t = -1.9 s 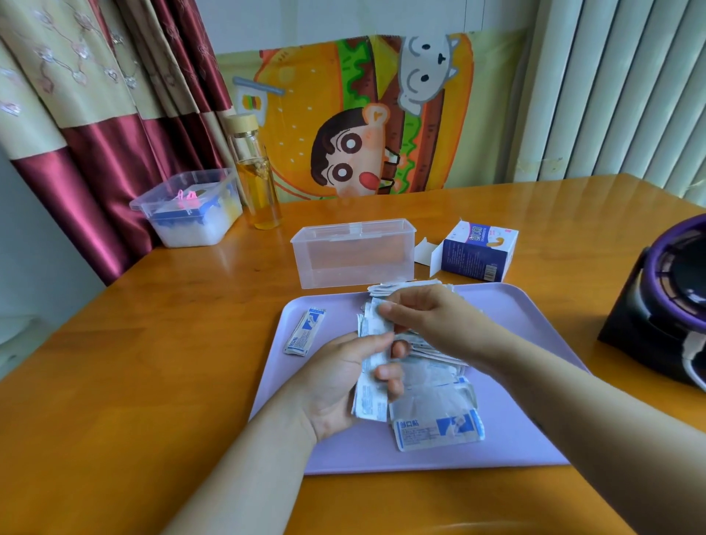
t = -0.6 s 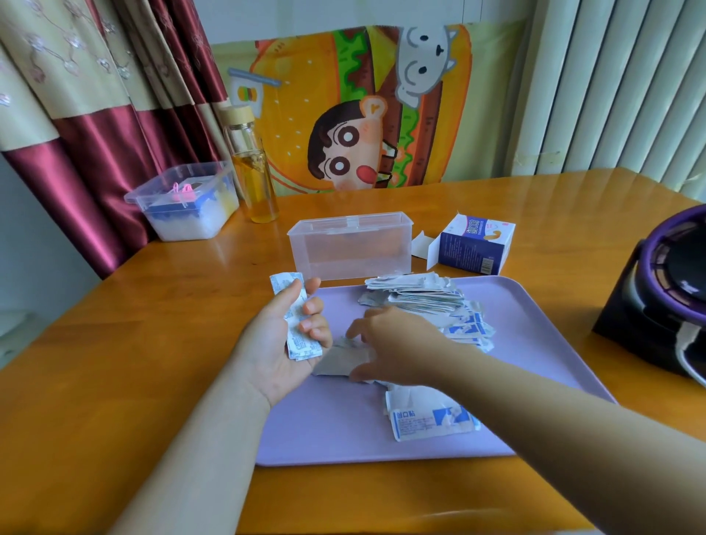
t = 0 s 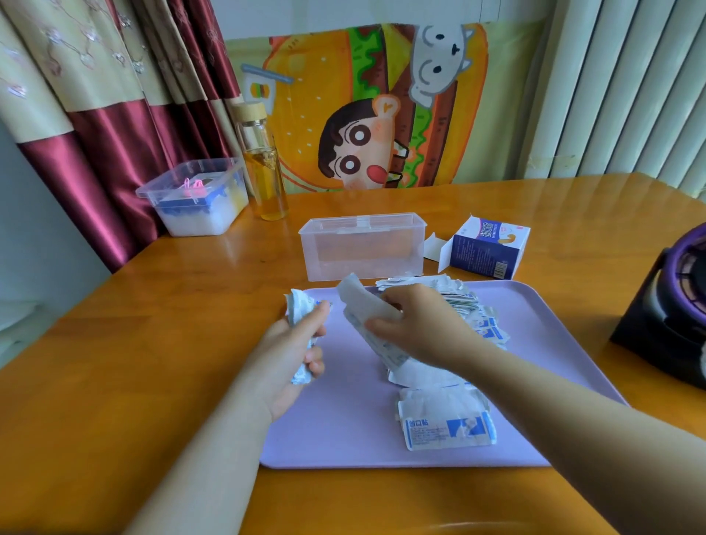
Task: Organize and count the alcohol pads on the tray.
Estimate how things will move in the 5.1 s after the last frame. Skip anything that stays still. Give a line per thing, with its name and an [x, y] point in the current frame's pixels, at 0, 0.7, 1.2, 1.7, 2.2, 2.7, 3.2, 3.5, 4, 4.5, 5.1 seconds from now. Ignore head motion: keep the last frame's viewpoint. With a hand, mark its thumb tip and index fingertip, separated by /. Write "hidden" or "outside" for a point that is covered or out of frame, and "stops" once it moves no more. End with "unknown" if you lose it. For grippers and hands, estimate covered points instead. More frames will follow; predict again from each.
stack of white pad packets: [300, 334] [316, 347] [302, 336] [270, 322] [280, 333] [276, 333] [285, 333] [289, 340] [289, 338] [325, 360] [328, 363]
small bunch of white pad packets: [370, 318] [362, 343] [367, 341] [352, 358] [348, 364] [370, 351] [354, 362] [361, 367] [377, 331] [356, 372] [370, 376]
small bunch of blue-and-white pad packets: hidden hidden [330, 336] [293, 371] [298, 351] [295, 343] [311, 329] [317, 339] [299, 357] stops
left hand: [329, 301]/[328, 308] [353, 332]/[359, 315] [346, 328]/[348, 316] [303, 325]/[281, 313] [327, 340]/[322, 335] [314, 341]/[316, 335] [331, 335]/[332, 328] [330, 342]/[337, 333] [317, 350]/[287, 303] [353, 329]/[371, 333] [378, 352]/[378, 354]
right hand: [372, 318]/[387, 327] [352, 339]/[359, 324] [361, 342]/[353, 334] [343, 359]/[342, 336] [336, 367]/[334, 345] [345, 358]/[348, 342] [327, 356]/[320, 356] [339, 366]/[331, 364] [364, 328]/[367, 330] [365, 347]/[350, 339] [368, 341]/[370, 343]

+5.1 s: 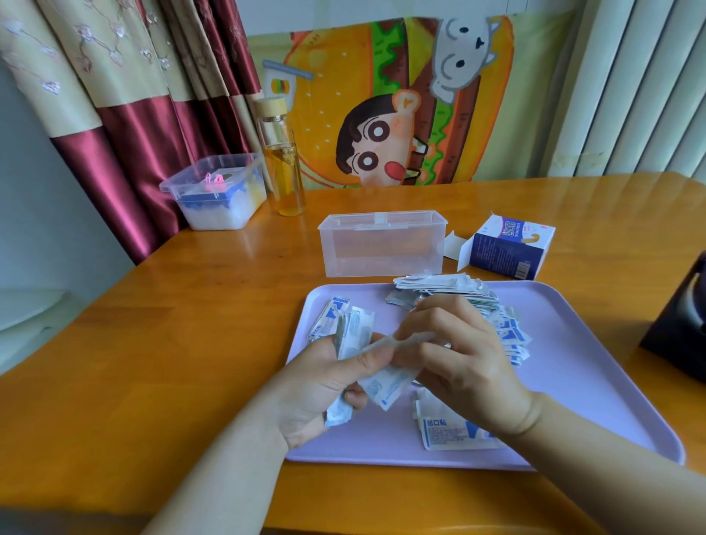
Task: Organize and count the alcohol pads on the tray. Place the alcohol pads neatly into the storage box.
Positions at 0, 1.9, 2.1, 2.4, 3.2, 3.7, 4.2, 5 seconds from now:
stack of white pad packets: [349, 359] [366, 375] [371, 375] [370, 381] [378, 354] [396, 344] [389, 268] [368, 184]
left hand: [400, 349]/[399, 351] [393, 360]/[401, 360] [401, 363]/[404, 363] [407, 360]/[410, 356] [410, 356]/[411, 355] [427, 362]/[425, 379] [388, 284]/[396, 311] [326, 227]/[334, 222]

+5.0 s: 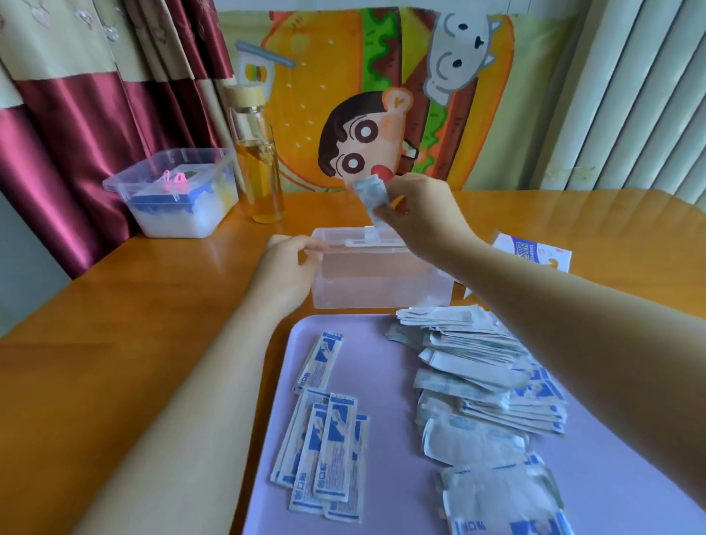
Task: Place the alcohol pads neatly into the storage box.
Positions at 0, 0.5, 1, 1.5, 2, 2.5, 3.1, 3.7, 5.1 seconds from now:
stack of white pad packets: [372, 199] [338, 275] [324, 294] stops
stack of blue-and-white pad packets: [319, 362] [319, 362] [319, 362] [319, 362] [319, 362] [334, 346] [303, 329] [253, 366] [354, 416]
clear plastic storage box: [382, 268] [367, 269] [363, 268] [362, 270] [379, 272] [389, 281] stops
left hand: [315, 246]/[324, 240] [319, 273]/[326, 268] [313, 273]/[322, 267] [312, 274]/[322, 267] [310, 279]/[309, 247] [328, 364]/[323, 335] [317, 339]/[303, 317] [268, 341]/[294, 337] [359, 378]/[381, 370]
right hand: [377, 204]/[383, 213] [340, 279]/[350, 278] [325, 283]/[333, 284] [333, 229]/[316, 226] [409, 327]/[399, 300] [413, 365]/[394, 329] [359, 466]/[298, 388] [349, 477]/[319, 412] [364, 498]/[356, 322]

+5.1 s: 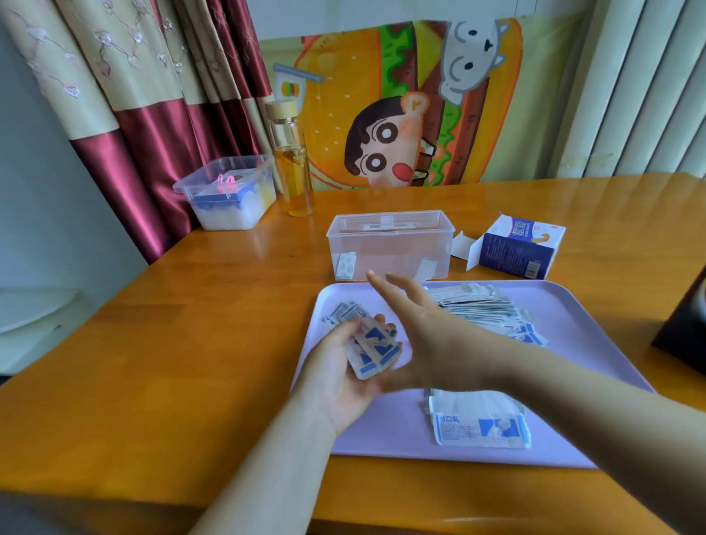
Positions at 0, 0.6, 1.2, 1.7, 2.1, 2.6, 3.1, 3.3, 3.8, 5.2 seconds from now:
stack of blue-and-white pad packets: [362, 340] [384, 367] [387, 358] [383, 370] [390, 373] [384, 371] [386, 354] [377, 355] [385, 347] [373, 349]
left hand: [367, 314]/[383, 310] [408, 332]/[427, 333] [420, 345]/[433, 341] [397, 343]/[423, 333] [409, 349]/[426, 346] [424, 355]/[424, 348] [385, 304]/[416, 313] [399, 332]/[405, 326] [409, 341]/[426, 332] [385, 318]/[404, 317]
right hand: [365, 383]/[362, 270] [387, 426]/[340, 306] [384, 396]/[359, 288] [399, 329]/[401, 327] [414, 259]/[411, 263] [392, 309]/[392, 299] [388, 318]/[387, 310] [381, 354]/[374, 266] [385, 397]/[354, 302] [419, 364]/[417, 350]

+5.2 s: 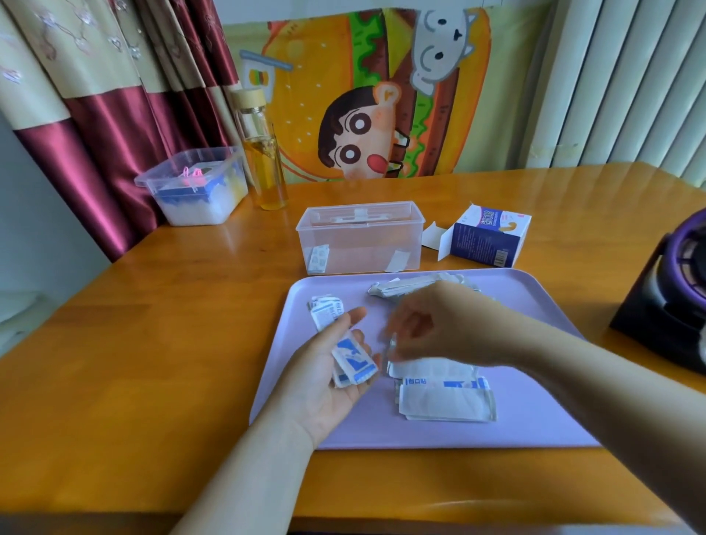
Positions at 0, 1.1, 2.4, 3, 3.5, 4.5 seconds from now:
stack of blue-and-white pad packets: [341, 342] [352, 352] [355, 353] [329, 349] [334, 352] [361, 355]
left hand: [353, 310]/[372, 308] [371, 304]/[391, 316] [373, 309]/[392, 315] [341, 315]/[357, 310] [354, 316]/[365, 312] [387, 326]/[401, 324]
right hand: [386, 355]/[384, 341] [390, 316]/[369, 302] [367, 315]/[380, 307] [431, 384]/[426, 366] [432, 417]/[425, 387] [379, 412]/[364, 249]

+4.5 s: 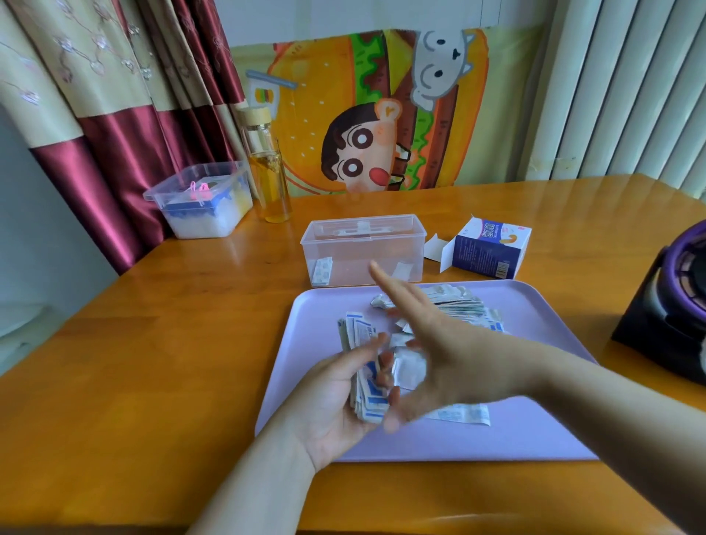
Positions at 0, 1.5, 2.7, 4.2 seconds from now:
stack of blue-and-white pad packets: [365, 367] [383, 347] [384, 336] [341, 267]
left hand: [391, 338]/[404, 336] [412, 374]/[409, 360] [398, 359]/[405, 305] [321, 239]/[329, 242]
right hand: [383, 424]/[368, 263] [366, 391]/[345, 319] [376, 353]/[364, 351] [344, 260]/[347, 261]

